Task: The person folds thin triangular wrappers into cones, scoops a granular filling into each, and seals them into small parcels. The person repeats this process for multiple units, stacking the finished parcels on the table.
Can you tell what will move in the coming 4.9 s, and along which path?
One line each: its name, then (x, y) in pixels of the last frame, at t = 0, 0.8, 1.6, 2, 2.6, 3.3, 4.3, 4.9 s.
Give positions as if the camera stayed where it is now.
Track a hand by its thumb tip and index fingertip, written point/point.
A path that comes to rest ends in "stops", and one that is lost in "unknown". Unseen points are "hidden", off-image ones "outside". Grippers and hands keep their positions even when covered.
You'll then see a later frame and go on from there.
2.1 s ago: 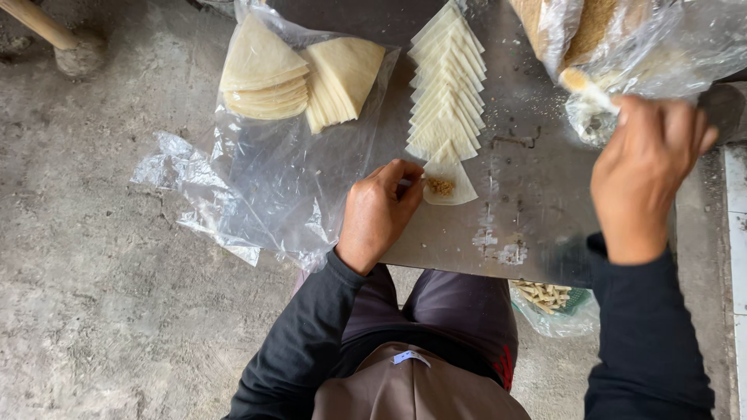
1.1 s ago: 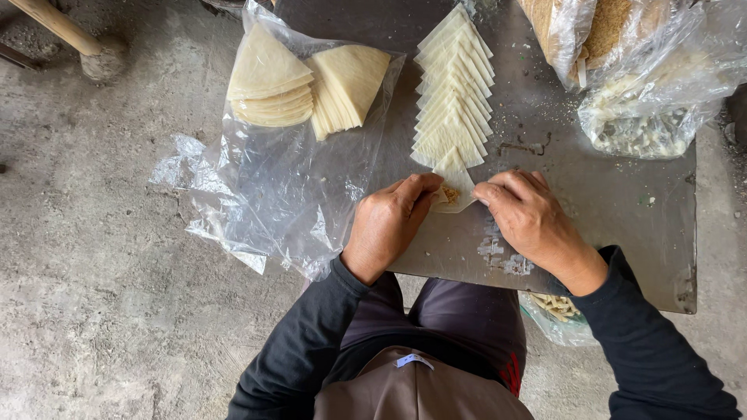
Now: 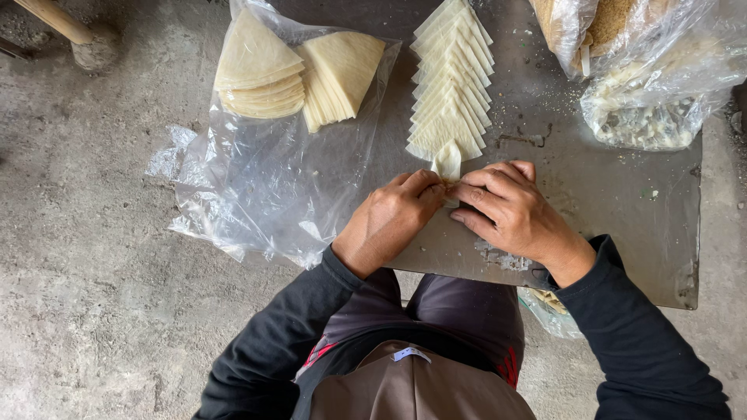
thin triangular pastry wrapper: (447, 173) (449, 175) (454, 181) (454, 179) (453, 177) (448, 180) (450, 169) (449, 153)
left hand: (428, 204)/(441, 188) (436, 200)/(441, 184) (442, 194)/(441, 182) (434, 186)/(435, 182) (437, 190)/(432, 184) (440, 186)/(434, 175) (442, 172)/(437, 159) (436, 160)/(441, 139)
right hand: (456, 213)/(454, 195) (459, 199)/(453, 186) (454, 212)/(457, 198) (451, 211)/(455, 196) (455, 210)/(458, 190) (452, 196)/(454, 186) (462, 178)/(462, 167) (479, 169)/(460, 143)

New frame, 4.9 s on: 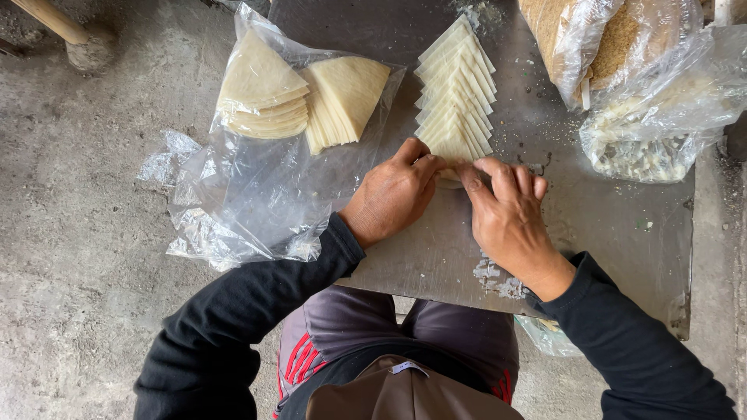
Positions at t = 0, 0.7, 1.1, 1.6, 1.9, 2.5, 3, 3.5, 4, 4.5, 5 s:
small white plastic spoon: (585, 92) (585, 92) (585, 92) (585, 92) (585, 92) (585, 92) (585, 92) (585, 92) (592, 73) (589, 83) (625, 80)
thin triangular pastry wrapper: (448, 175) (495, 159) (602, 357) hidden hidden hidden hidden hidden hidden hidden hidden
thin triangular pastry wrapper: (449, 147) (449, 147) (449, 147) (449, 147) (449, 147) (449, 147) (450, 152) (451, 175) stops
left hand: (436, 182)/(441, 162) (439, 164)/(441, 145) (422, 166)/(400, 155) (419, 161)/(404, 152) (424, 156)/(411, 149) (435, 152)/(427, 132) (430, 144)/(426, 137) (426, 174)/(420, 150) (424, 173)/(417, 155) stops
right hand: (477, 192)/(460, 166) (513, 168)/(516, 158) (615, 373)/(616, 355) (606, 298)/(611, 302) (732, 359)/outside (458, 149)/(464, 144) (469, 163)/(464, 153) (491, 162)/(488, 158) (607, 83)/(605, 81) (603, 85)/(598, 81) (645, 95)/(642, 89)

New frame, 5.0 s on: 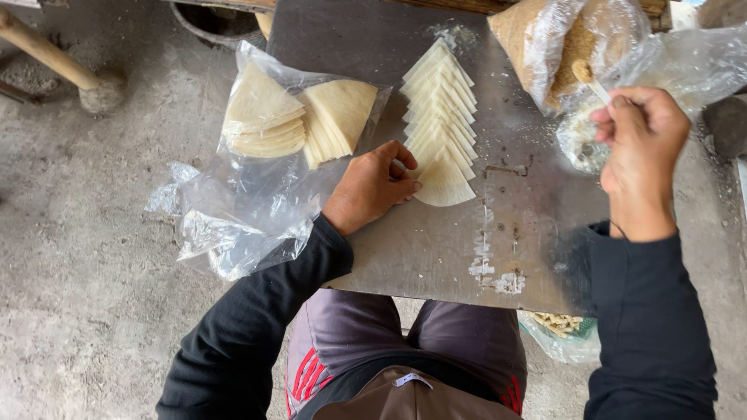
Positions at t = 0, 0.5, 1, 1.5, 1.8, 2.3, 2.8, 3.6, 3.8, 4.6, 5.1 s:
small white plastic spoon: (594, 85) (459, 183) (449, 188) (582, 92) (551, 94) stops
left hand: (417, 185)/(409, 168) (413, 189)/(407, 170) (415, 192)/(408, 172) (417, 188)/(412, 169) (420, 187)/(416, 169) (423, 195)/(420, 178) (432, 196)/(428, 181) (431, 216)/(436, 194) (430, 208)/(438, 192) (433, 211)/(440, 197) (436, 200)/(433, 185)
right hand: (616, 98)/(613, 93) (487, 184)/(483, 180) (479, 202)/(469, 192) (629, 127)/(613, 132) (600, 99)/(591, 90) (470, 203)/(465, 193) (465, 189)/(462, 183) (456, 208)/(453, 195) (452, 218)/(452, 198) (454, 206)/(452, 199) (454, 203)/(455, 197)

